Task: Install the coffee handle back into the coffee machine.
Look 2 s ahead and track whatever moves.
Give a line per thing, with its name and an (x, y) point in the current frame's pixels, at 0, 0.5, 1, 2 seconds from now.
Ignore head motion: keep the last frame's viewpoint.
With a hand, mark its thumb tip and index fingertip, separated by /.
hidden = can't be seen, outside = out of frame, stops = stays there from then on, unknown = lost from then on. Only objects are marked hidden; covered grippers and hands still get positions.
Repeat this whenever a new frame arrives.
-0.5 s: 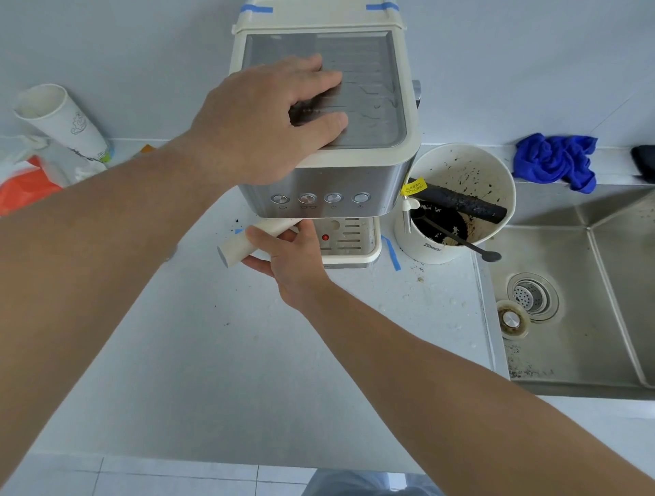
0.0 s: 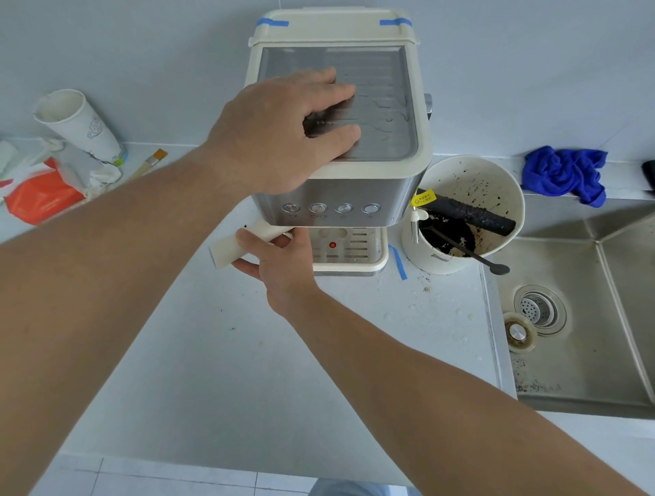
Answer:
cream portafilter coffee handle: (249, 240) (292, 270) (318, 272) (320, 275)
left hand: (356, 122)/(354, 77) (359, 125)/(354, 79) (361, 178)/(370, 99) (359, 141)/(371, 97)
right hand: (237, 235)/(262, 217) (274, 270)/(281, 234) (292, 280)/(305, 252) (326, 274)/(316, 250)

